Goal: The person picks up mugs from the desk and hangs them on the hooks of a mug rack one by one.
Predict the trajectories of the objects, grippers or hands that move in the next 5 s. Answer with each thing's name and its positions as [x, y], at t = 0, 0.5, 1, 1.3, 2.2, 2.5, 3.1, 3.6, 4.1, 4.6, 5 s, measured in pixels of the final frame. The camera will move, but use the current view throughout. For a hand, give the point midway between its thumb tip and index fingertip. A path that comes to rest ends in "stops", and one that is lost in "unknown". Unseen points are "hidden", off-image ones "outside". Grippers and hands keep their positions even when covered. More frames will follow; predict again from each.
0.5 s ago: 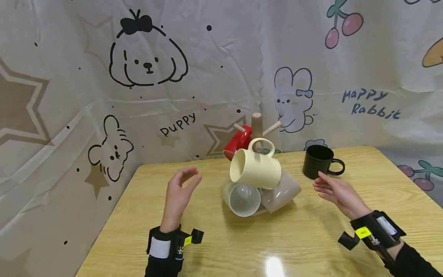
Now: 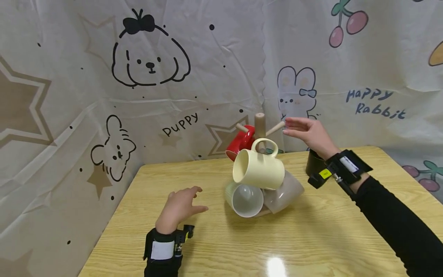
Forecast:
cream yellow mug: [260, 169] [260, 169] [260, 169] [249, 166] [231, 151] stops
wooden mug rack: [260, 135] [260, 135] [260, 136] [259, 139] [251, 153] [249, 150] [249, 150] [244, 158] stops
black mug: [316, 163] [316, 163] [316, 163] [316, 163] [316, 163] [316, 163] [316, 163] [316, 163] [316, 163] [319, 166] [333, 164]
right hand: [277, 127] [267, 131] [270, 132] [270, 136] [255, 139] [250, 138] [250, 137] [287, 150] [329, 154] [332, 163] [349, 159]

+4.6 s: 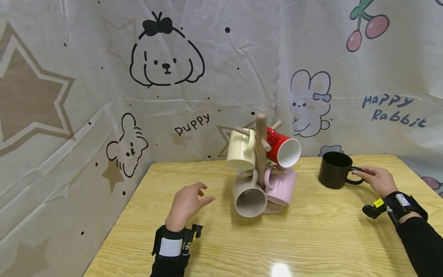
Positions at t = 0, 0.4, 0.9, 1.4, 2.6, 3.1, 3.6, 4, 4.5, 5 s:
black mug: [336, 170] [353, 168] [325, 205] [263, 205] [263, 219] [266, 227] [260, 187] [259, 176] [259, 171] hidden
left hand: [207, 191] [206, 190] [211, 189] [212, 189] [246, 190] [260, 205] [248, 175] [245, 164] [245, 161] unknown
right hand: [346, 169] [364, 166] [335, 189] [283, 191] [281, 202] [279, 205] [310, 173] [328, 178] [320, 184] unknown

